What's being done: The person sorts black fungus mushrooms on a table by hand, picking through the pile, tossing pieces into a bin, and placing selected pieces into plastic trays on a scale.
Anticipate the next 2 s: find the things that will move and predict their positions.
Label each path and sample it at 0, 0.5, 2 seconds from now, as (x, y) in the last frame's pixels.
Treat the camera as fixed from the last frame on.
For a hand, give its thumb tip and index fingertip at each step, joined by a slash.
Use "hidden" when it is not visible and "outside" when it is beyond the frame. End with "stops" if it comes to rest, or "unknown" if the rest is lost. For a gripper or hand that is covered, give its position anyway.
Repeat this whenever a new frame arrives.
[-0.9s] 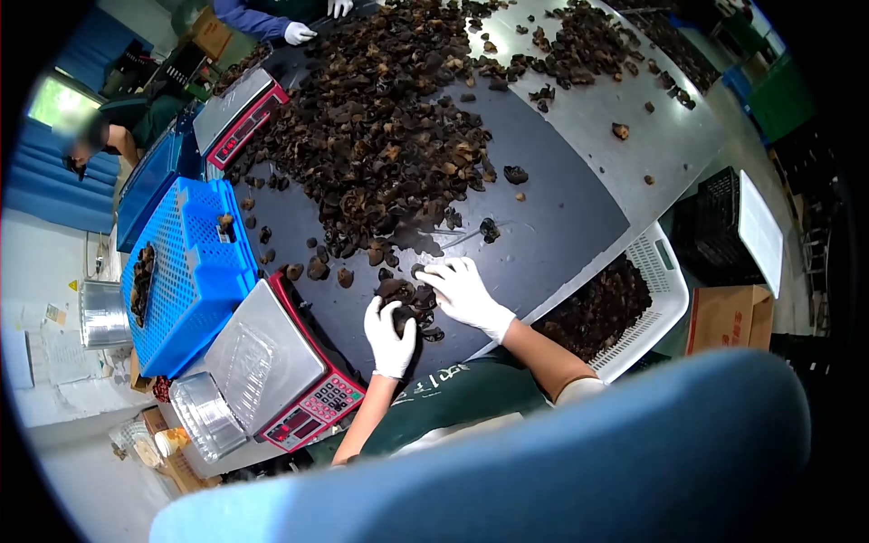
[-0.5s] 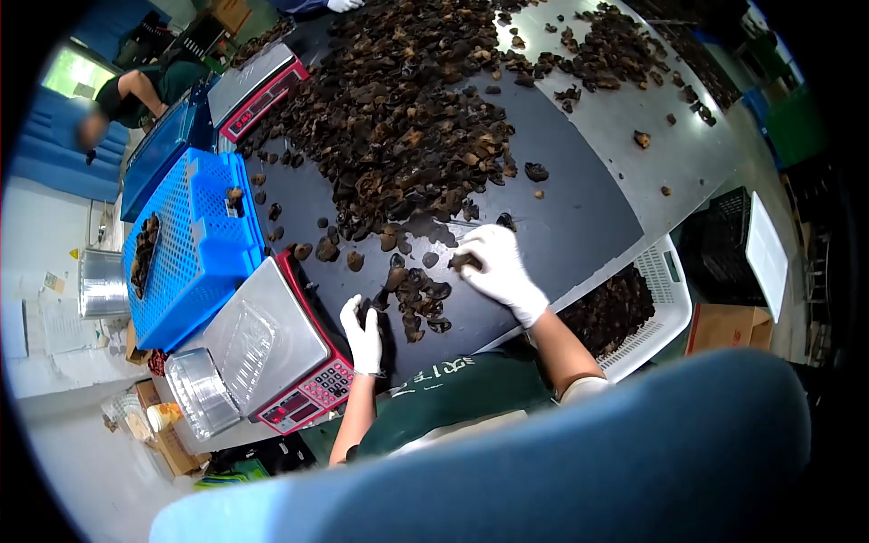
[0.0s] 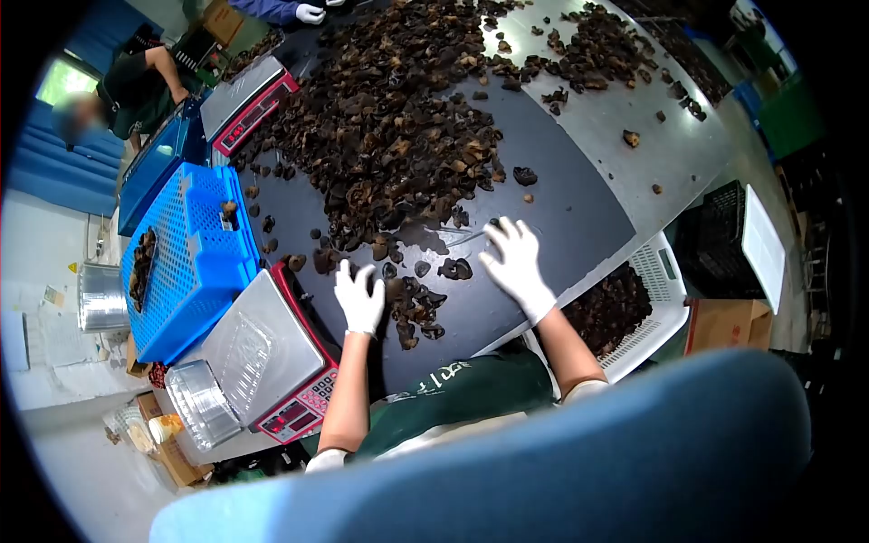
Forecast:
glossy black fungus piece: (496, 225) (479, 242) (479, 242)
round brown fungus piece: (350, 270) (376, 300) (376, 300)
small bunch of black fungus: (414, 310) (406, 320) (434, 316)
left hand: (377, 282)/(367, 268) (394, 336)/(387, 321) (430, 313)/(428, 306)
right hand: (486, 254)/(489, 229) (419, 311)/(416, 304) (569, 284)/(549, 305)

